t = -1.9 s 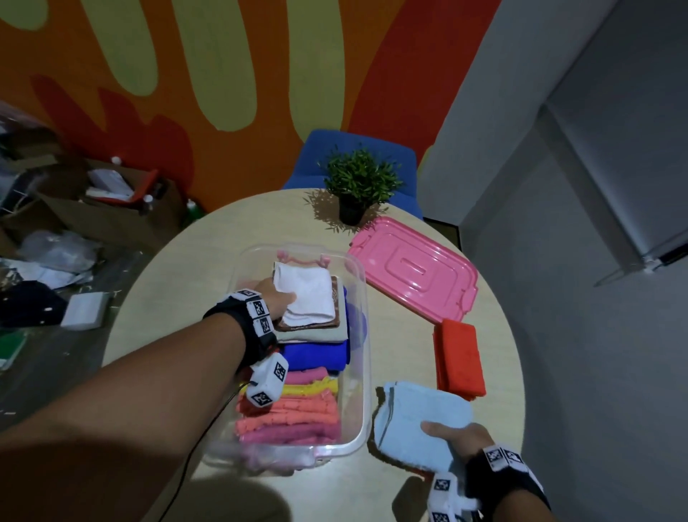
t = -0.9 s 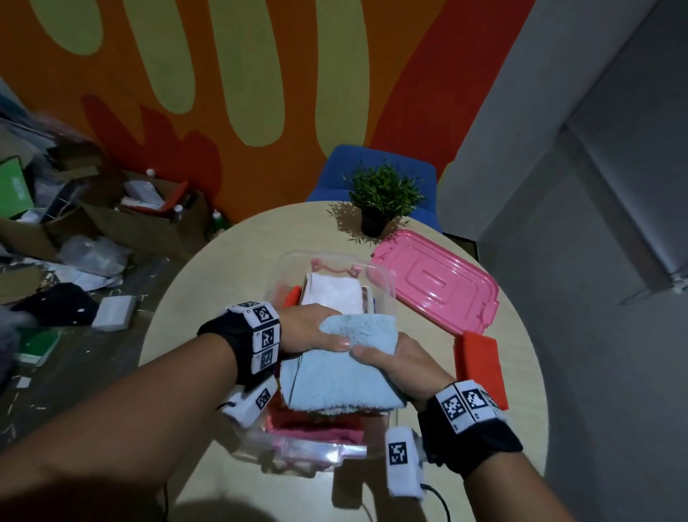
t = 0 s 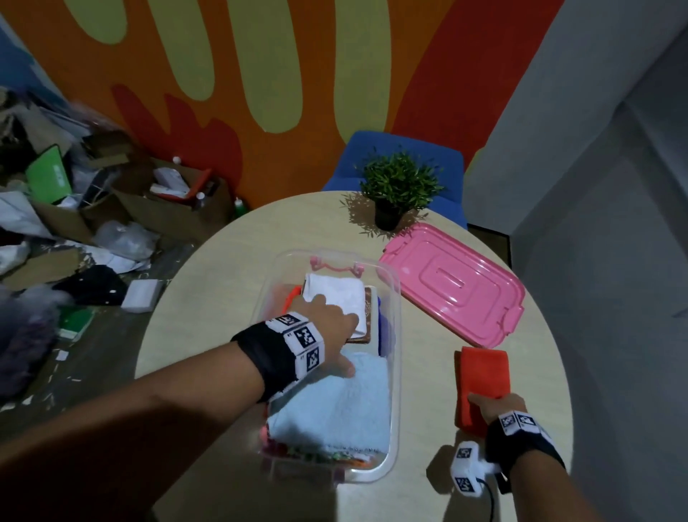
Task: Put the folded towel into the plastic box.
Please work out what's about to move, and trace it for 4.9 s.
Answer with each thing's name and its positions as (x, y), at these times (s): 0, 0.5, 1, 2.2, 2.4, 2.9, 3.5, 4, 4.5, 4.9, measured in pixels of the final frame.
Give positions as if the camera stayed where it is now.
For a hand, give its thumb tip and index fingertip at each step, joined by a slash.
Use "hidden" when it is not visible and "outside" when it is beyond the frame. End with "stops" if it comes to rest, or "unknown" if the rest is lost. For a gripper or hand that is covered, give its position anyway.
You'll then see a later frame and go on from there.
red folded towel: (484, 385) (407, 314) (261, 357) (260, 403) (254, 392) (254, 373) (266, 382) (263, 369) (310, 361) (322, 351)
clear plastic box: (331, 366) (331, 366) (331, 366) (331, 366) (331, 366) (331, 366) (331, 366) (331, 366) (359, 372) (372, 362)
left hand: (354, 362)/(339, 335) (323, 251)/(311, 278) (292, 330)/(277, 327) (269, 356)/(270, 349) (276, 340)/(274, 325) (269, 285)/(281, 267) (294, 310)/(294, 288) (281, 311)/(295, 269) (338, 330)/(342, 267) (329, 306)/(347, 262)
right hand: (462, 399)/(486, 410) (414, 315)/(440, 291) (289, 399)/(294, 334) (321, 435)/(302, 377) (298, 432)/(267, 387) (288, 417)/(251, 403) (287, 408)/(279, 379) (321, 386)/(308, 341) (372, 363)/(394, 344) (460, 329)/(468, 321)

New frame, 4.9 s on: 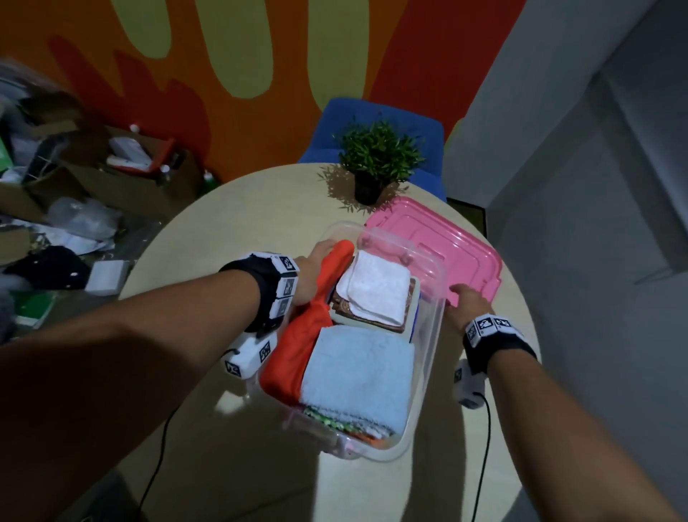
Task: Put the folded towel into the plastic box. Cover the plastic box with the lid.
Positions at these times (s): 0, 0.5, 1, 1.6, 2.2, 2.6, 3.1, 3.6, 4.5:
pink plastic lid: (439, 248) (482, 304) (543, 226) (370, 306) (379, 312) (389, 301) (386, 286) (388, 280) (436, 277)
clear plastic box: (355, 339) (355, 334) (352, 336) (341, 392) (355, 370) (383, 357) (379, 345) (374, 349) (414, 337)
left hand: (310, 285)/(328, 238) (310, 280)/(329, 236) (361, 252)/(362, 223) (308, 288)/(297, 283) (319, 278)/(294, 249) (316, 273)/(297, 235) (315, 273)/(290, 243) (314, 259)/(285, 237) (381, 311)/(387, 263)
right hand: (442, 304)/(449, 295) (445, 326)/(445, 329) (603, 259)/(621, 242) (430, 364)/(448, 364) (393, 375)/(397, 380) (482, 329)/(526, 323) (465, 318)/(495, 328) (461, 321)/(474, 313) (429, 333)/(460, 295)

